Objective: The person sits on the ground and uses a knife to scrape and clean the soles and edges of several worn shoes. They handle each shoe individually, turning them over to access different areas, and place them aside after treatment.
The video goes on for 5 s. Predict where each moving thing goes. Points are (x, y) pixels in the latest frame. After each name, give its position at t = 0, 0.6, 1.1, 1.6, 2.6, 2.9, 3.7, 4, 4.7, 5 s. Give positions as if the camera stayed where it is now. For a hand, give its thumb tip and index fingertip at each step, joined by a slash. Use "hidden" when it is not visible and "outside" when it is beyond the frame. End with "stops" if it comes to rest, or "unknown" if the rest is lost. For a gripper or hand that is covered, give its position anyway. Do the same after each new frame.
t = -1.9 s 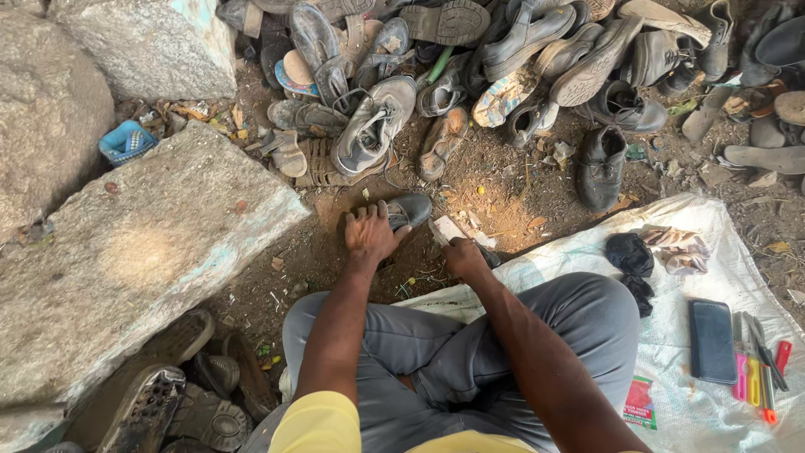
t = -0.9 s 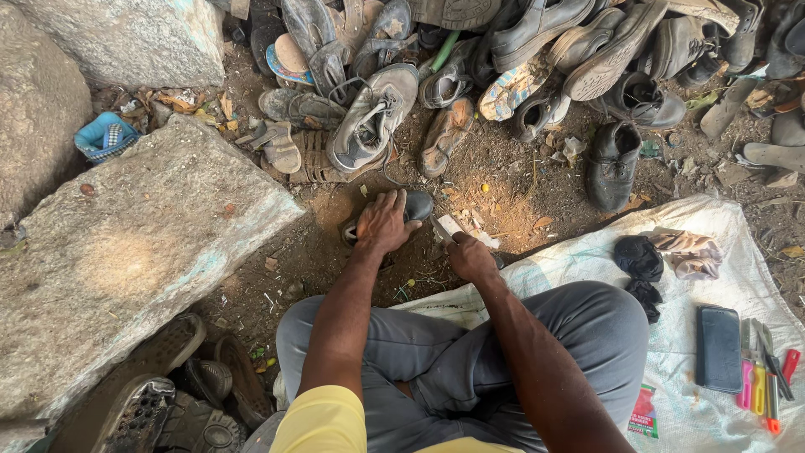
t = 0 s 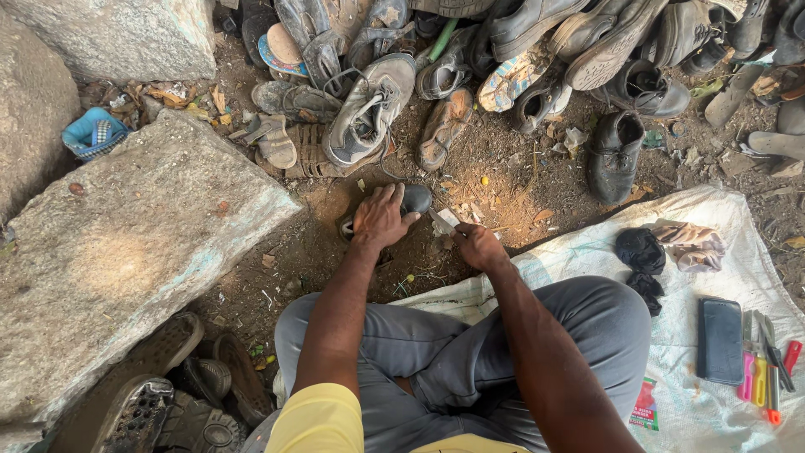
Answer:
small black shoe: (391, 209) (394, 214) (395, 208) (394, 221) (396, 229) (397, 227) (398, 225) (404, 227) (401, 231) (398, 229)
knife with blue handle: (457, 232) (445, 227) (437, 235) (434, 221) (427, 242) (426, 240) (436, 234) (437, 234) (429, 228) (426, 235)
left hand: (416, 216)/(398, 183) (422, 219)/(403, 190) (423, 214)/(404, 180) (420, 206)/(387, 203) (414, 195)/(392, 185) (410, 189)/(391, 184) (402, 185)/(382, 178) (413, 189)/(392, 180) (409, 191)/(386, 182) (413, 196)/(390, 189)
right hand: (454, 232)/(453, 235) (433, 219)/(432, 225) (432, 230)/(431, 233) (426, 216)/(426, 218) (425, 238)/(422, 240) (418, 235)/(417, 231) (431, 240)/(436, 245) (431, 234)/(436, 223) (424, 227)/(427, 230) (421, 230)/(424, 232)

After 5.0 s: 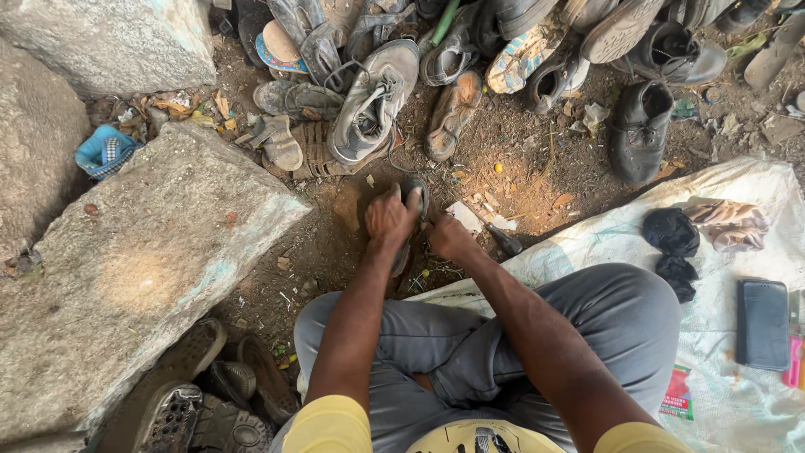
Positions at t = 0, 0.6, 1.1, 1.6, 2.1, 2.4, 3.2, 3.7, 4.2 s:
knife with blue handle: (433, 229) (430, 235) (428, 247) (423, 247) (422, 257) (418, 262) (432, 269) (431, 269) (428, 284)
right hand: (427, 225)/(430, 226) (423, 234)/(431, 239) (422, 244)/(426, 247) (420, 253)/(427, 248) (420, 259)/(424, 249) (417, 267)/(424, 255) (427, 279)/(433, 262) (427, 278)/(434, 268) (427, 287)/(433, 281)

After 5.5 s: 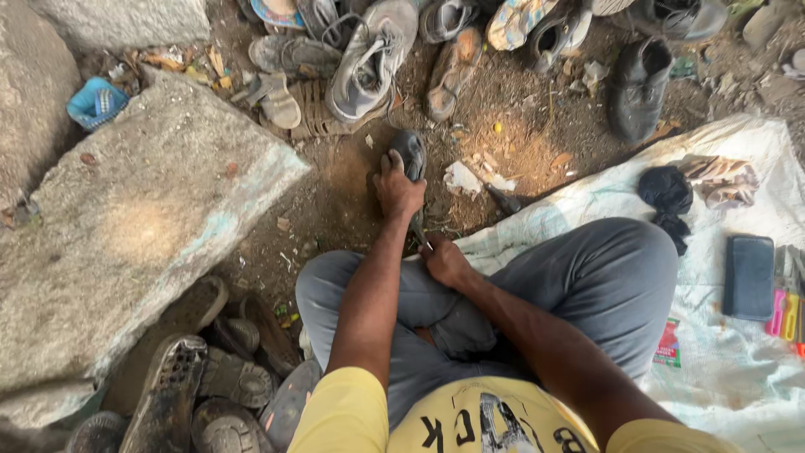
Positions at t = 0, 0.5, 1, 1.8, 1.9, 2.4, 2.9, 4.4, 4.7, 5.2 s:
small black shoe: (409, 182) (411, 173) (392, 171) (396, 167) (393, 163) (395, 165) (398, 168) (384, 185) (382, 179) (397, 187)
knife with blue handle: (428, 245) (431, 239) (445, 221) (437, 219) (437, 220) (438, 229) (443, 235) (439, 205) (436, 206) (442, 198)
left hand: (425, 177)/(393, 144) (425, 166)/(392, 142) (432, 165)/(416, 157) (435, 156)/(415, 171) (435, 155)/(416, 170) (436, 155)/(419, 167) (438, 156)/(420, 168) (433, 162)/(419, 160) (430, 156)/(419, 156) (435, 148)/(418, 149)
right hand: (423, 245)/(426, 237) (423, 237)/(428, 224) (440, 224)/(441, 210) (432, 223)/(438, 207) (432, 228)/(439, 212) (433, 235)/(441, 223) (439, 244)/(447, 235) (442, 212)/(445, 193) (434, 215)/(443, 198) (445, 202)/(447, 205)

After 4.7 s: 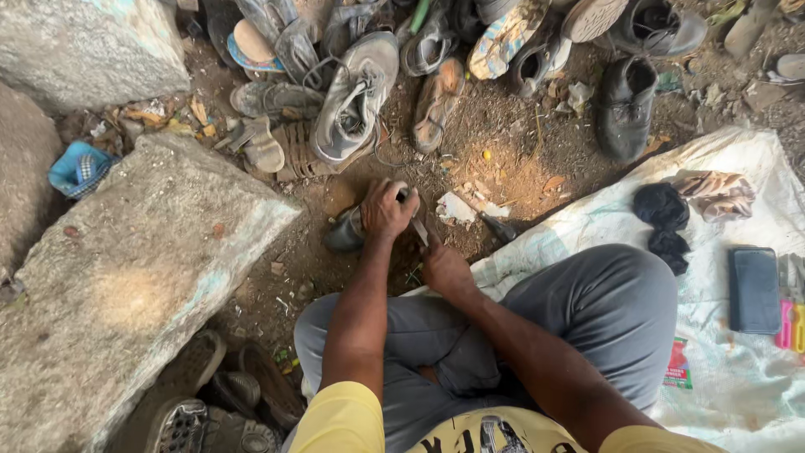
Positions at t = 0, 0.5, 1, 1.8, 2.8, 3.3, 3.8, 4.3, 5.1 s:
small black shoe: (370, 220) (385, 228) (399, 228) (398, 222) (403, 229) (402, 227) (388, 218) (379, 203) (378, 206)
knife with blue handle: (425, 242) (430, 233) (433, 223) (428, 233) (430, 257) (435, 269) (431, 246) (428, 254) (420, 279)
left hand: (415, 193)/(404, 194) (419, 186)/(403, 188) (410, 185)/(395, 189) (411, 184)/(391, 183) (411, 187)/(392, 185) (408, 183)/(388, 182) (406, 197)/(354, 161) (397, 187)/(349, 164) (384, 180)/(333, 176)
right hand: (424, 251)/(432, 233) (434, 238)/(436, 239) (434, 227)/(434, 218) (430, 231)/(438, 235) (433, 264)/(439, 243) (435, 277)/(441, 267) (427, 248)/(432, 238) (424, 263)/(428, 251) (419, 286)/(425, 269)

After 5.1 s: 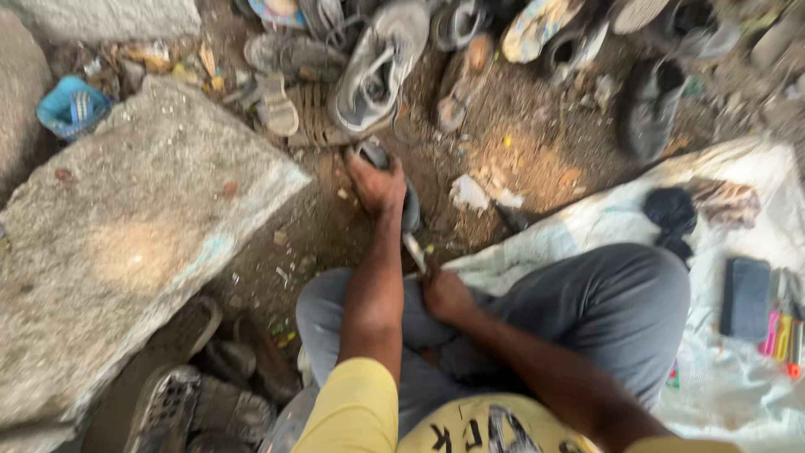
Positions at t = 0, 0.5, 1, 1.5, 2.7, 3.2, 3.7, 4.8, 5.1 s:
small black shoe: (390, 186) (388, 194) (380, 192) (377, 194) (376, 189) (379, 188) (379, 188) (368, 174) (353, 179)
knife with blue handle: (423, 266) (431, 236) (424, 250) (421, 261) (774, 90) (489, 152) (475, 160) (441, 166) (443, 161)
thin brown insole: hidden hidden hidden hidden hidden (351, 177) (101, 435) (148, 446) (148, 446)
left hand: (397, 160)/(343, 150) (389, 159)/(325, 158) (421, 192)/(399, 178) (412, 178)/(395, 178) (370, 189)/(346, 177) (353, 165)/(347, 171) (131, 428)/(130, 426) (346, 174)/(350, 191) (325, 177)/(329, 189)
right hand: (421, 272)/(428, 255) (425, 242)/(430, 225) (422, 259)/(428, 244) (421, 267)/(422, 249) (768, 59)/(756, 53) (472, 159)/(478, 146) (459, 172)/(465, 158) (429, 180)/(437, 182) (434, 175)/(441, 172)

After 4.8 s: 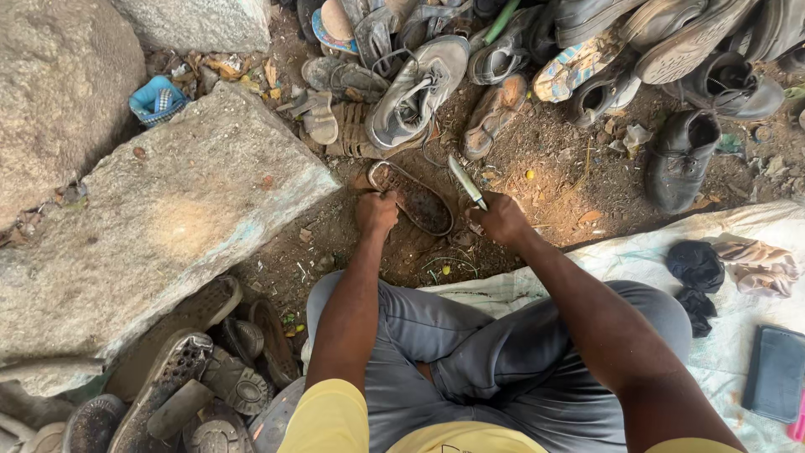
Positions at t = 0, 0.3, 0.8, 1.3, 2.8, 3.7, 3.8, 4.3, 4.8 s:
small black shoe: (411, 198) (396, 200) (108, 362) outside hidden hidden hidden hidden hidden
knife with blue handle: (481, 201) (483, 197) (483, 182) (485, 191) (751, 142) (766, 145) (759, 144) (732, 140) hidden
dusty grey shoe with long beige sole: (696, 42) (696, 42) (696, 42) (696, 42) (696, 42) (607, 139) (560, 160) (546, 188) (541, 185)
worn brown shoe: (663, 18) (663, 18) (663, 18) (663, 18) (663, 18) (599, 98) (572, 129) stops
left hand: (391, 194)/(392, 210) (371, 194)/(373, 205) (78, 352)/(86, 369) outside (641, 124)/(626, 102) (544, 163)/(563, 137) (505, 178)/(517, 160) (511, 214)/(502, 195) (429, 205)/(419, 202)
right hand: (467, 212)/(474, 215) (472, 208)/(479, 207) (470, 197)/(477, 196) (473, 204)/(487, 201) (737, 127)/(736, 119) (758, 129)/(754, 119) (754, 129)/(751, 119) (720, 126)/(719, 116) (531, 171)/(534, 163)

